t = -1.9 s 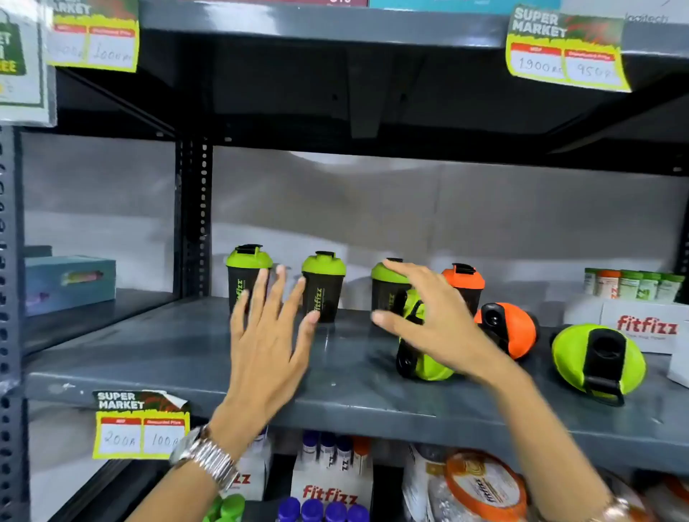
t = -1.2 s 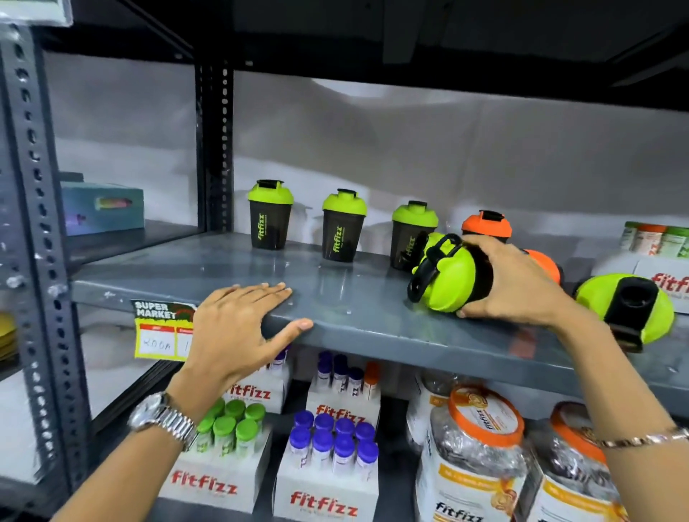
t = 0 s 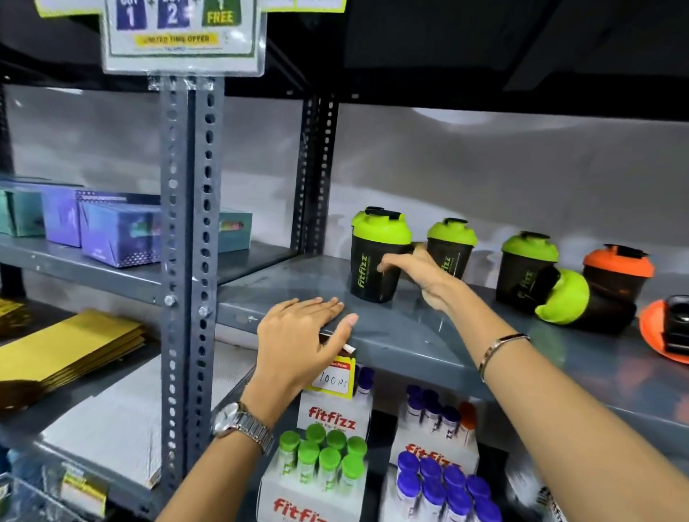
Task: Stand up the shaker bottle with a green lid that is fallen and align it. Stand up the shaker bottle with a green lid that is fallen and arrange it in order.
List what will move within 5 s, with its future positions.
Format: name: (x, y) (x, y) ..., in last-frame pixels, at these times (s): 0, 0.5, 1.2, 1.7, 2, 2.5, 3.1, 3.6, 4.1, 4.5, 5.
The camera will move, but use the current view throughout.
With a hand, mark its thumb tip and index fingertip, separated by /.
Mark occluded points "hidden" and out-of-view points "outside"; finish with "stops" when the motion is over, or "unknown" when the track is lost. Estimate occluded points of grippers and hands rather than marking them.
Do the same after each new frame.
black shaker bottle with green lid: (584, 301) (584, 301) (584, 301) (591, 303) (519, 280) (472, 274) (464, 271) stops
left hand: (350, 315)/(341, 314) (347, 314)/(341, 314) (380, 317)/(372, 304) (479, 354)/(450, 340) (450, 338)/(431, 322) (439, 344)/(418, 336) (438, 344)/(418, 334) (437, 342)/(418, 334) (446, 340)/(418, 333) (539, 375)/(509, 349) (548, 375)/(509, 357)
right hand: (372, 269)/(390, 255) (354, 283)/(381, 258) (520, 284)/(544, 234) (556, 328)/(562, 267) (478, 281)/(515, 239) (444, 270)/(500, 252) (441, 291)/(468, 268) (446, 303)/(470, 270) (469, 302)/(503, 260) outside/(681, 269) outside

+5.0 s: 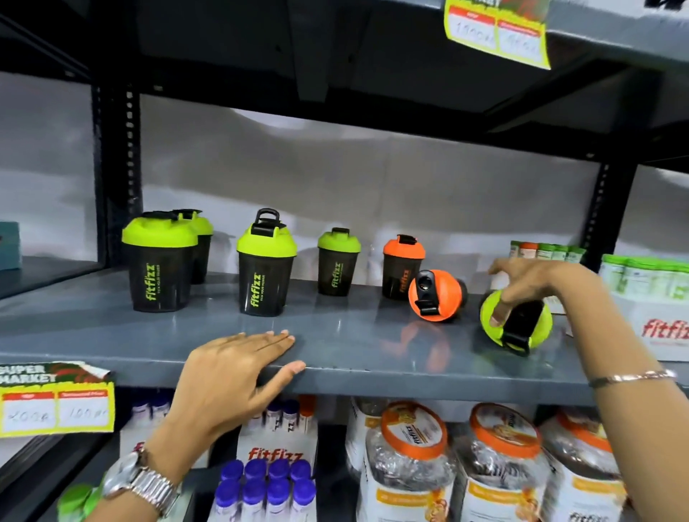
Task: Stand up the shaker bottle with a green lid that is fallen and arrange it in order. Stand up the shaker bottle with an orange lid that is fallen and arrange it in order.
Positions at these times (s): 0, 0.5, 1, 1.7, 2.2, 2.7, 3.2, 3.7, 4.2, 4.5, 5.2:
black shaker bottle with green lid: (516, 319) (493, 316) (425, 286) (329, 276) (334, 278) (334, 278) (330, 277) (341, 278) stops
black shaker bottle with orange lid: (437, 295) (437, 295) (437, 295) (437, 295) (437, 295) (437, 295) (437, 295) (437, 295) (436, 294) (426, 280) (417, 284)
left hand: (300, 355)/(289, 344) (299, 354)/(290, 344) (298, 358)/(290, 348) (296, 362)/(288, 348) (296, 361)/(289, 346) (297, 360)/(290, 347) (291, 361)/(285, 344) (361, 372)/(341, 355) (361, 374)/(343, 355) stops
right hand: (487, 320)/(486, 269) (494, 344)/(472, 287) (417, 298)/(429, 256) (319, 263)/(345, 255) (322, 291)/(363, 264) (322, 306)/(353, 276) (322, 313)/(350, 284) (418, 282)/(428, 243) (439, 324)/(434, 270) (411, 279)/(441, 253) (390, 300)/(434, 277)

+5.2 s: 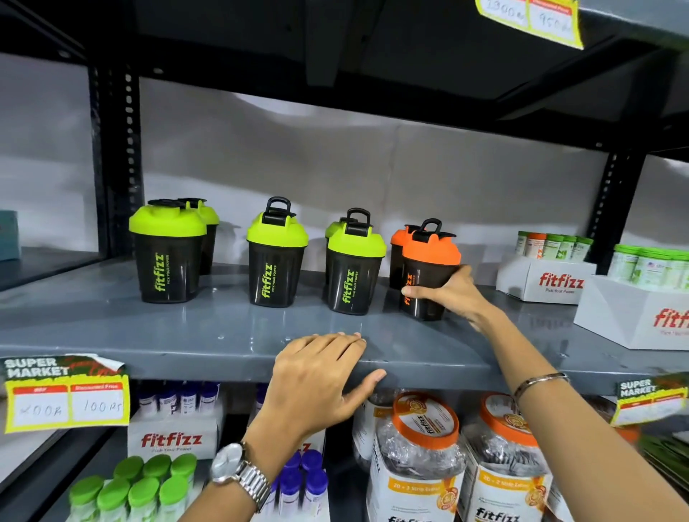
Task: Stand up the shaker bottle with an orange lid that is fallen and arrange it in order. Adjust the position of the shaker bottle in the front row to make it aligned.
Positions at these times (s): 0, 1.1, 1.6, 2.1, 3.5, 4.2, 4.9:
left hand: (379, 370)/(360, 346) (380, 373)/(361, 353) (351, 321)/(331, 288) (359, 306)/(336, 273) (201, 274)/(127, 232) (190, 271)/(143, 240) (191, 273)/(148, 241)
right hand: (403, 290)/(445, 268) (409, 311)/(433, 290) (412, 316)/(432, 291) (409, 310)/(437, 292) (251, 297)/(300, 269) (237, 287)/(284, 265) (238, 288)/(283, 268)

